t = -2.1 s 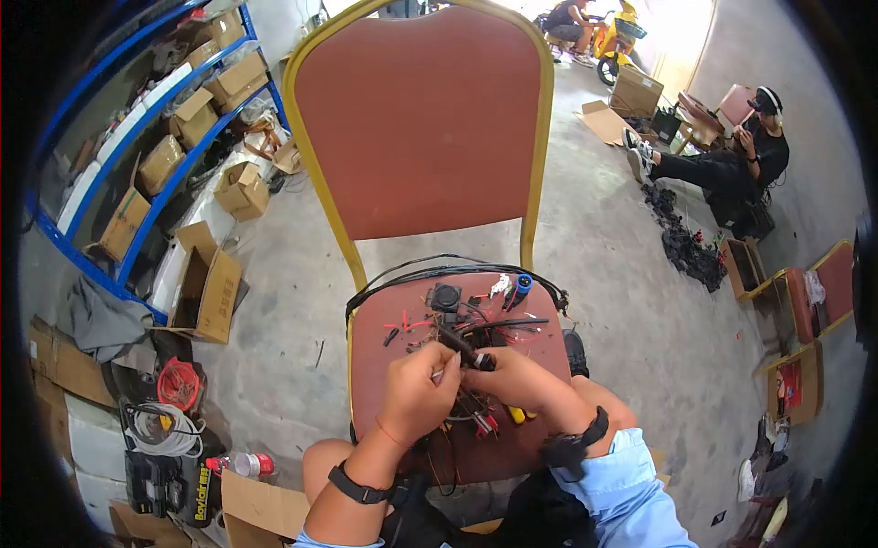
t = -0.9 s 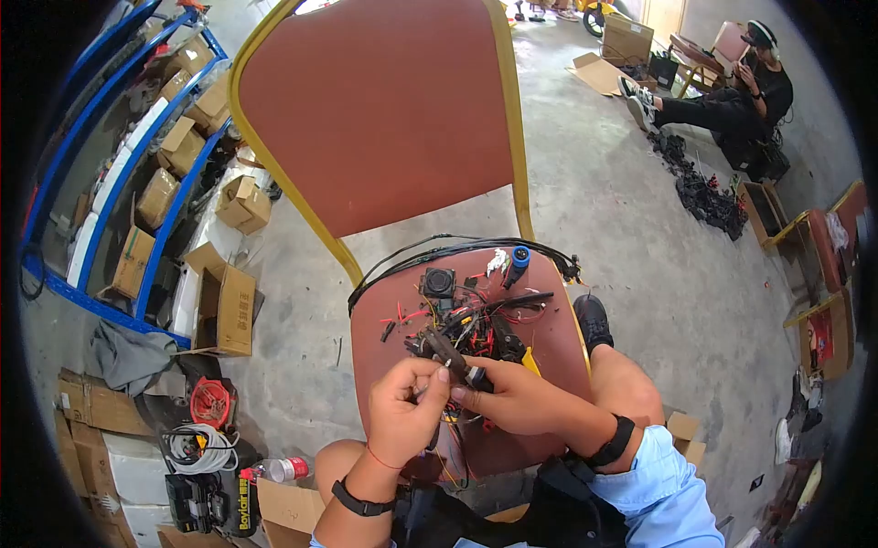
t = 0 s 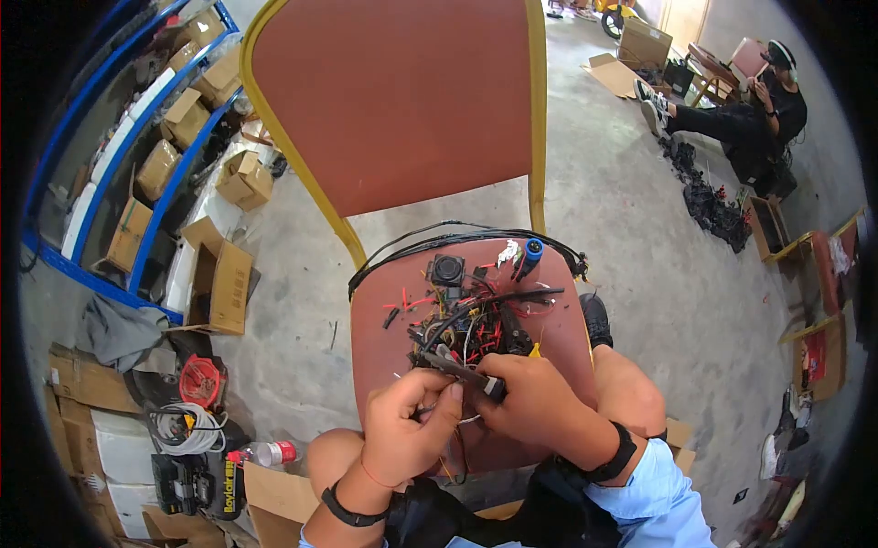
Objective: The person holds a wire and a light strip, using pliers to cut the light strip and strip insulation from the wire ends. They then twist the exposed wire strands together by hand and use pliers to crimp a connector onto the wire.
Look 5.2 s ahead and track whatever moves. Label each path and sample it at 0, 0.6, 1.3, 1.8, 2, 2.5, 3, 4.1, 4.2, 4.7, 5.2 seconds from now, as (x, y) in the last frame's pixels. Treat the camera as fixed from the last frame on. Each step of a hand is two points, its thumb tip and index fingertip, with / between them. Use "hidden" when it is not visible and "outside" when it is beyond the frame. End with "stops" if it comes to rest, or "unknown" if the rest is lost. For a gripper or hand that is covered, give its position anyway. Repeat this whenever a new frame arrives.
black and silver pliers: (480, 382) (484, 362) (474, 335) (477, 339) (509, 324) (544, 313) (537, 348) hidden hidden hidden hidden
light strip with black connector and wires: (457, 396) (460, 379) (459, 359) (447, 352) (438, 350) (431, 364) (400, 361) (483, 350) (487, 350) (498, 346) (497, 368)
left hand: (454, 388)/(453, 386) (456, 367)/(454, 370) (451, 349)/(453, 355) (432, 333)/(451, 341) (422, 339)/(447, 336) (399, 340)/(412, 312) (366, 346)/(370, 317) (454, 361)/(459, 350) (451, 359)/(461, 352) (473, 366)/(482, 357) (478, 374)/(483, 362)
right hand: (469, 389)/(478, 367) (482, 381)/(488, 366) (474, 345)/(484, 331) (460, 372)/(454, 348) (522, 333)/(510, 306) (546, 334)/(557, 319) (529, 372)/(516, 339) (519, 323)/(497, 325) (524, 320)/(503, 323) (536, 314)/(512, 317) (526, 340)/(498, 343)

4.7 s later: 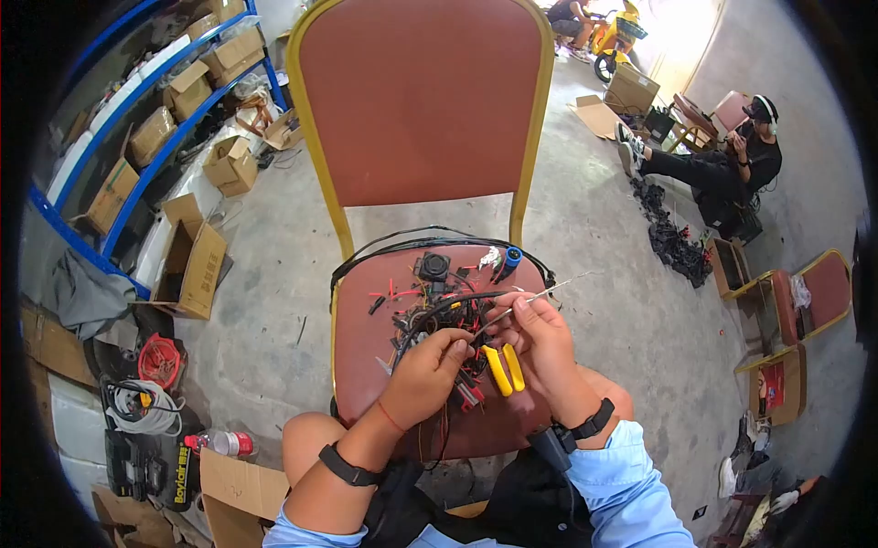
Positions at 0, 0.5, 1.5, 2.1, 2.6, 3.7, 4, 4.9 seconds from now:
light strip with black connector and wires: (486, 326) (486, 343) (489, 338) (481, 352) (471, 338) (505, 345) (502, 343) (476, 331)
left hand: (463, 343)/(468, 338) (469, 348)/(472, 340) (454, 343)/(458, 348) (460, 356)/(461, 361) (443, 328)/(450, 326) (508, 382)/(496, 369) (499, 384)/(490, 373) (465, 353)/(467, 349)
right hand: (522, 299)/(500, 301) (514, 318)/(489, 321) (523, 300)/(507, 303) (539, 290)/(524, 293) (521, 315)/(529, 329) (520, 311)/(507, 325) (527, 301)/(514, 315) (552, 326)/(565, 319)

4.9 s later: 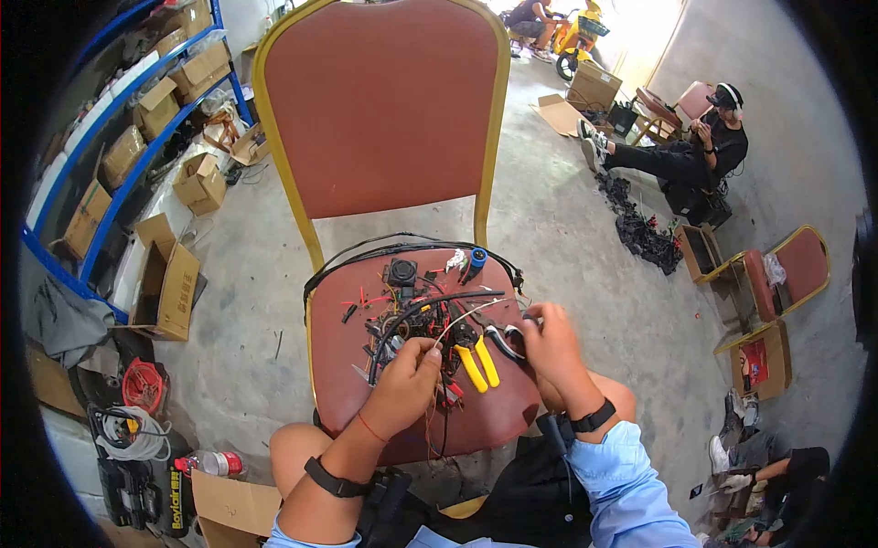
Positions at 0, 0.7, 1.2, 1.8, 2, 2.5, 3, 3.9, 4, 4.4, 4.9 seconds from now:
yellow-handled wire stripper: (473, 356) (473, 356) (473, 356) (468, 351) (480, 342) (489, 366) (516, 339) (476, 376) stops
light strip with black connector and wires: (446, 330) (430, 329) (425, 321) (428, 330) (429, 330) (430, 340) (422, 328) (451, 347) stops
left hand: (437, 353)/(438, 349) (416, 342)/(427, 347) (414, 335)/(426, 343) (436, 350)/(426, 336) (451, 369)/(420, 333) (448, 369)/(418, 340) (433, 354)/(423, 348) (451, 375)/(437, 360) stops
right hand: (521, 321)/(533, 313) (509, 355)/(517, 357) (499, 349)/(519, 323) (467, 376)/(486, 339) (480, 364)/(491, 342) (493, 378)/(504, 366) (521, 378)/(500, 338) (488, 402)/(464, 361) stops

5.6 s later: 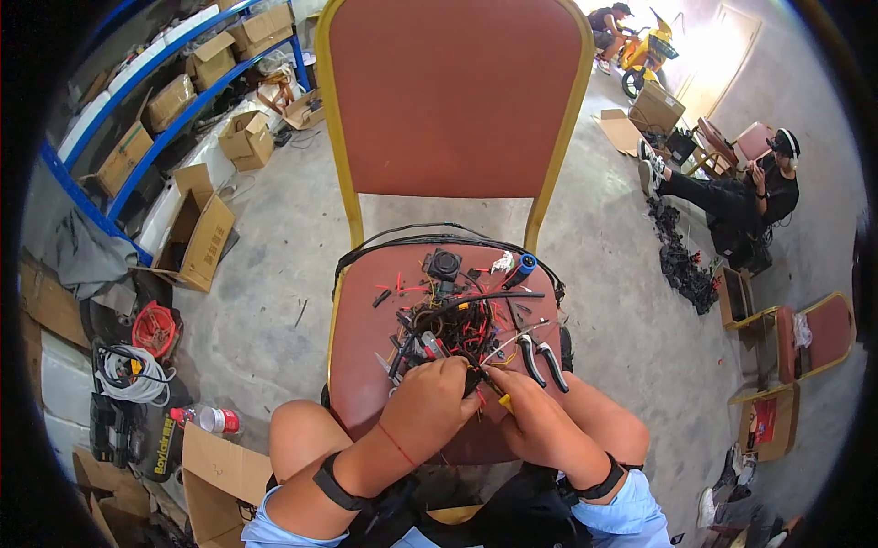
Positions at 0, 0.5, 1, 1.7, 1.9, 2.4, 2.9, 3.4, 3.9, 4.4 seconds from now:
right hand: (509, 415)/(489, 368) (497, 420)/(488, 370) (487, 416)/(483, 374) (488, 412)/(478, 369) (497, 410)/(484, 365) (500, 408)/(493, 369) (501, 412)/(492, 367) stops

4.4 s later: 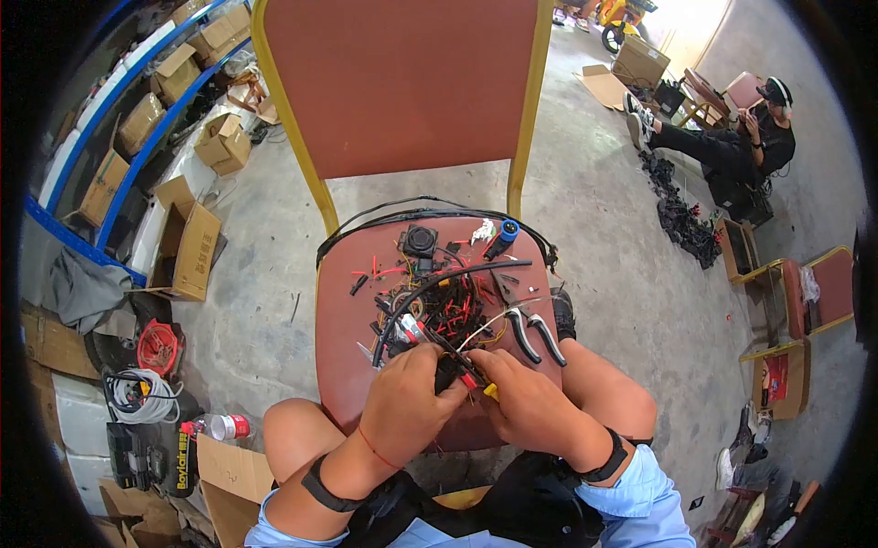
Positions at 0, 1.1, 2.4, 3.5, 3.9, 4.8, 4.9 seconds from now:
yellow-handled wire stripper: (484, 385) (481, 380) (487, 382) (480, 381) (470, 377) (453, 369) (452, 370)
light strip with black connector and wires: (461, 347) (458, 342) (463, 344) (454, 343) (449, 341) (429, 336) (426, 338)
left hand: (459, 380)/(446, 356) (457, 375)/(436, 354) (463, 380)/(446, 356) (457, 376)/(445, 360) (439, 376)/(422, 356) (417, 367)/(420, 371) (419, 372)/(410, 365)
right hand: (489, 401)/(472, 353) (479, 397)/(470, 352) (493, 399)/(474, 344) (482, 387)/(470, 342) (468, 392)/(458, 354) (451, 379)/(444, 350) (454, 378)/(447, 350)

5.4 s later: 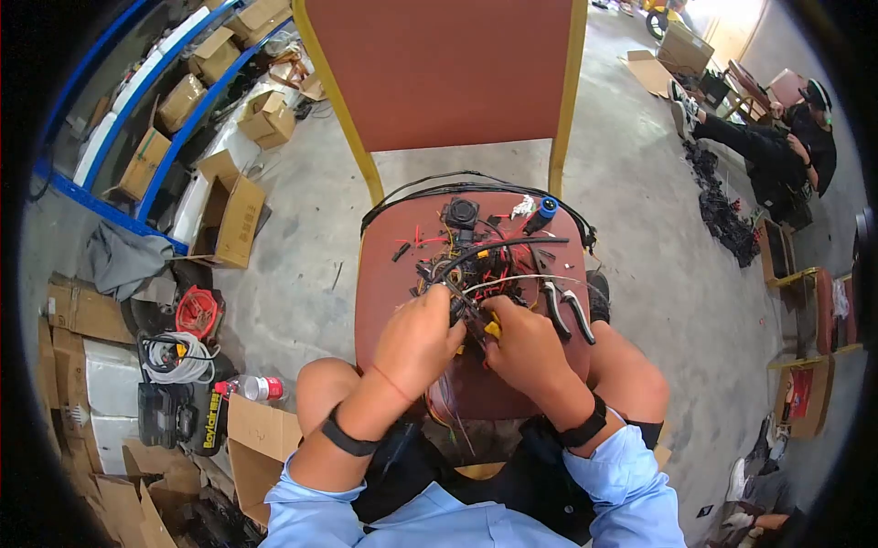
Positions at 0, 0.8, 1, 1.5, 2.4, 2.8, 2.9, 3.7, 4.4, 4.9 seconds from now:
yellow-handled wire stripper: (487, 326) (488, 338) (493, 341) (521, 376) (516, 350) (509, 349) stops
light strip with black connector and wires: (465, 293) (477, 293) (500, 307) (492, 313) (480, 313) (487, 307) (478, 296) (469, 249) (463, 260) (462, 240)
left hand: (456, 316)/(447, 302) (462, 301)/(453, 278) (459, 311)/(448, 284) (470, 342)/(465, 317) (467, 287)/(461, 274) (470, 288)/(465, 276) (466, 289)/(462, 276) (473, 284)/(448, 228) (428, 263)/(422, 260) (332, 221)/(337, 223)
right hand: (490, 333)/(489, 306) (465, 351)/(455, 340) (474, 359)/(454, 351) (523, 414)/(474, 391) (514, 363)/(517, 340) (514, 318)/(520, 294) (493, 309)/(489, 287) (514, 260)/(503, 230) (494, 271)/(487, 254) (544, 271)/(535, 255)

